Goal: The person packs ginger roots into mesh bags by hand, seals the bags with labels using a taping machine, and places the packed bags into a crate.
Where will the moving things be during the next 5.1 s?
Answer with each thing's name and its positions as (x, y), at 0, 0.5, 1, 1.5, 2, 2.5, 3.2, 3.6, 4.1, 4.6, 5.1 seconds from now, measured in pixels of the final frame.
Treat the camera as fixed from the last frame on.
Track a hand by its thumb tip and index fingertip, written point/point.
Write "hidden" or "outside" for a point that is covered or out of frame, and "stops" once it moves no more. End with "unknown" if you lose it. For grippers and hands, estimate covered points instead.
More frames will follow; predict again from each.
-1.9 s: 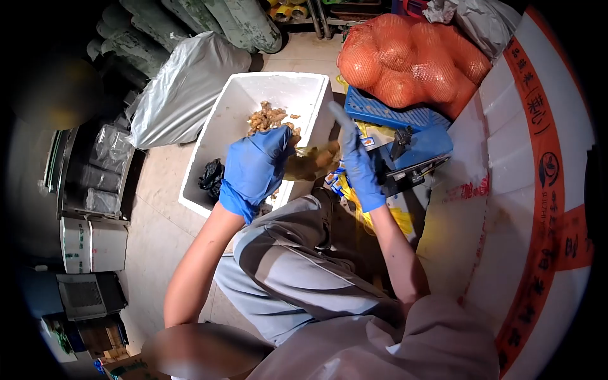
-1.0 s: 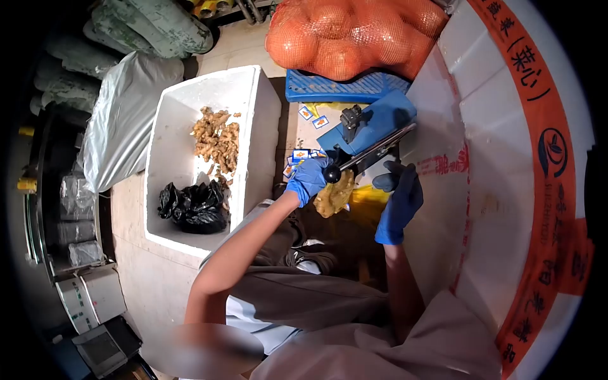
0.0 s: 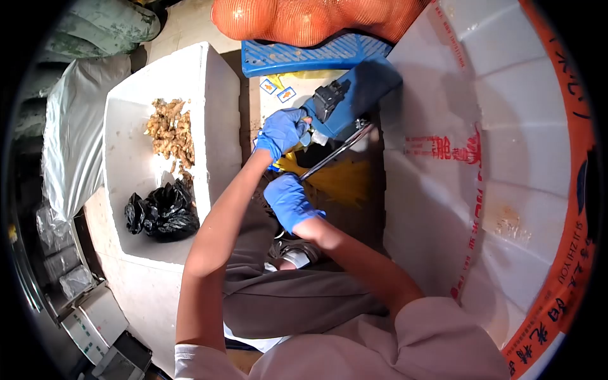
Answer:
yellow mesh bag filled with ginger: (293, 160) (292, 160) (287, 162) (321, 181) (331, 236) (270, 301) outside (250, 349) outside outside outside
sealing machine lever with black knob: (329, 159) (326, 180) (323, 170) (352, 142) stops
left hand: (309, 120)/(305, 119) (305, 124)/(305, 120) (313, 124)/(309, 118) (321, 152)/(320, 143) (297, 220)/(304, 219) (163, 379)/(182, 365) unknown
right hand: (280, 192)/(282, 192) (269, 198)/(269, 197) (271, 199)/(272, 197) (337, 168)/(327, 140) (344, 187)/(332, 185) (342, 255)/(276, 221) outside/(272, 294) outside/(265, 322) outside/(259, 338) outside/(278, 372) outside

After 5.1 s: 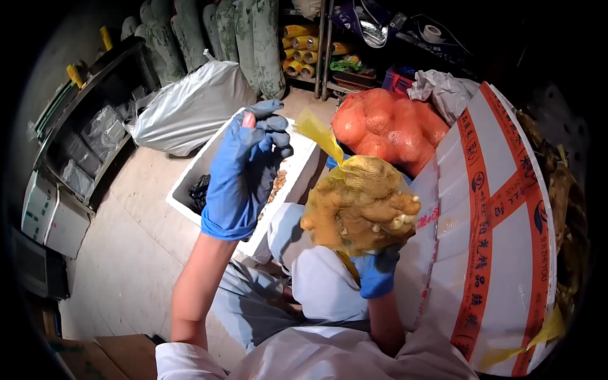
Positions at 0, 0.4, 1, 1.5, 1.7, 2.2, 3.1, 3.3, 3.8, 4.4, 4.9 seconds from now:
yellow mesh bag filled with ginger: (361, 204) (420, 178) (476, 156) hidden (568, 132) (577, 138) hidden hidden hidden hidden hidden
yellow mesh bag with blue label: hidden hidden hidden hidden hidden hidden hidden hidden (316, 178) (316, 186) (302, 132)
left hand: (247, 119)/(273, 111) (391, 255)/(384, 177) (449, 135)/(456, 132) unknown
right hand: (397, 240)/(373, 203) (445, 237)/(421, 205) (444, 256)/(493, 240) (418, 238)/(430, 228) (421, 239)/(425, 231) (435, 237)/(431, 226) (337, 214)/(335, 213) (323, 226)/(327, 227) (316, 221)/(321, 222) (330, 214)/(334, 220) (323, 201)/(324, 201)

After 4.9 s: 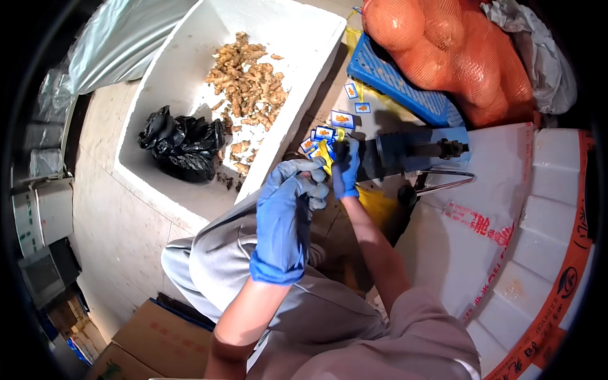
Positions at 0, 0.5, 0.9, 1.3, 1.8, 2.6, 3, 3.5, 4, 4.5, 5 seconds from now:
yellow mesh bag with blue label: (339, 152) (213, 256) (117, 266) (139, 287) (142, 289) (160, 269) (151, 271) (126, 269) (128, 291) (128, 307) (132, 308)
left hand: (302, 175)/(312, 168) (125, 183)/(141, 161) (119, 295)/(138, 286) (120, 303)/(115, 273) (140, 301)/(141, 303) (167, 272)/(167, 261) (139, 271)/(137, 265) (143, 270)/(139, 269) (136, 264)/(142, 264) (126, 255)/(135, 253) (148, 249)/(147, 235)
right hand: (342, 144)/(343, 144) (304, 268)/(294, 271) (100, 295)/(107, 282) (120, 287)/(124, 278) (120, 273)/(122, 277) (133, 236)/(130, 232) (137, 262)/(139, 243) (151, 210)/(147, 208) (166, 207)/(163, 194) (175, 244)/(173, 229) (161, 259)/(157, 250)

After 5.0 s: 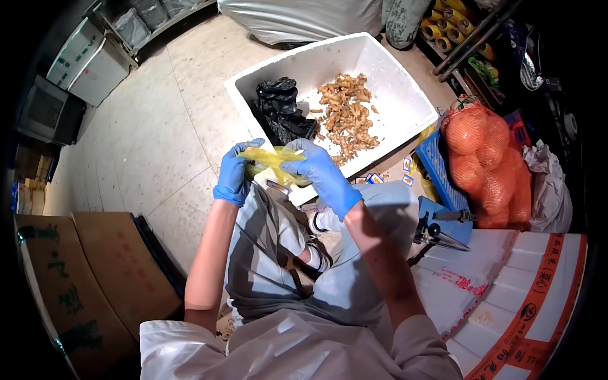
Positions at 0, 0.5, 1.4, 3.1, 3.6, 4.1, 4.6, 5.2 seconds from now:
yellow mesh bag with blue label: (274, 163) (280, 162) (294, 161) (252, 102) (279, 101) (263, 78) (285, 96) (281, 96)
left hand: (253, 152)/(261, 143) (255, 148)/(260, 140) (281, 160)/(279, 150) (285, 39)/(277, 26) (309, 59)/(302, 48) (274, 56)/(279, 51) (289, 80)/(293, 83) (286, 81)/(290, 80)
right hand: (288, 162)/(284, 155) (292, 169)/(290, 150) (313, 150)/(299, 145) (258, 204)/(252, 210) (271, 164)/(286, 153) (370, 88)/(370, 95) (363, 106)/(371, 110) (350, 85)/(348, 96)

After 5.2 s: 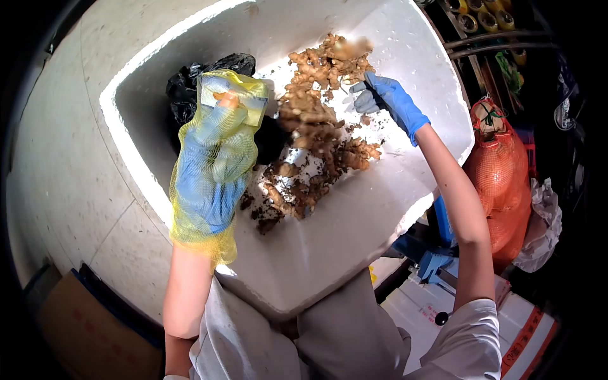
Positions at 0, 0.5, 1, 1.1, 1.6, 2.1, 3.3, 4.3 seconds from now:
yellow mesh bag with blue label: (217, 161) (213, 161) (207, 162) (207, 162) (208, 165) (205, 166) (232, 171) hidden
large branched ginger root: (309, 112) (299, 108) (294, 105) (296, 128) (267, 195) (276, 191) (468, 104) hidden
left hand: (229, 104)/(242, 92) (215, 103)/(225, 97) (216, 109)/(230, 99) (213, 104)/(225, 94) (212, 110)/(223, 91) (211, 119)/(215, 94) (283, 136)/(287, 99) unknown
right hand: (368, 74)/(356, 92) (315, 114)/(313, 123) (320, 118)/(320, 104) (333, 141)/(330, 112) (305, 217)/(291, 187) (302, 191)/(298, 165) (442, 164)/(434, 116) unknown

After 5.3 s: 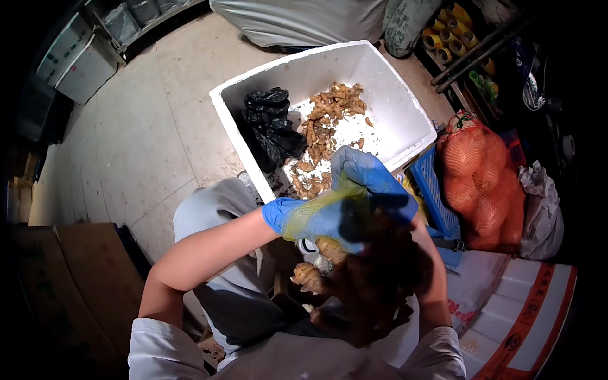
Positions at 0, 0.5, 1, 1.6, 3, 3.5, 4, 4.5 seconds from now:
yellow mesh bag with blue label: (323, 211) (326, 195) (353, 182) (361, 187) (343, 93) (340, 90) (337, 90) (374, 104)
large branched ginger root: (356, 271) (330, 260) (349, 222) (347, 217) (340, 96) (335, 89) (334, 90) (354, 99)
left hand: (363, 250)/(381, 226) (333, 237)/(355, 208) (352, 205)/(357, 182) (338, 197)/(347, 170) (323, 97)/(310, 82) (322, 93)/(303, 88) (305, 91)/(305, 77) (318, 93)/(322, 76)
right hand: (350, 166)/(337, 173) (356, 177)/(349, 170) (381, 178)/(390, 169) (401, 177)/(401, 163) (364, 129)/(373, 130) (377, 120)/(376, 121) (358, 149)/(366, 146) (462, 160)/(472, 159)

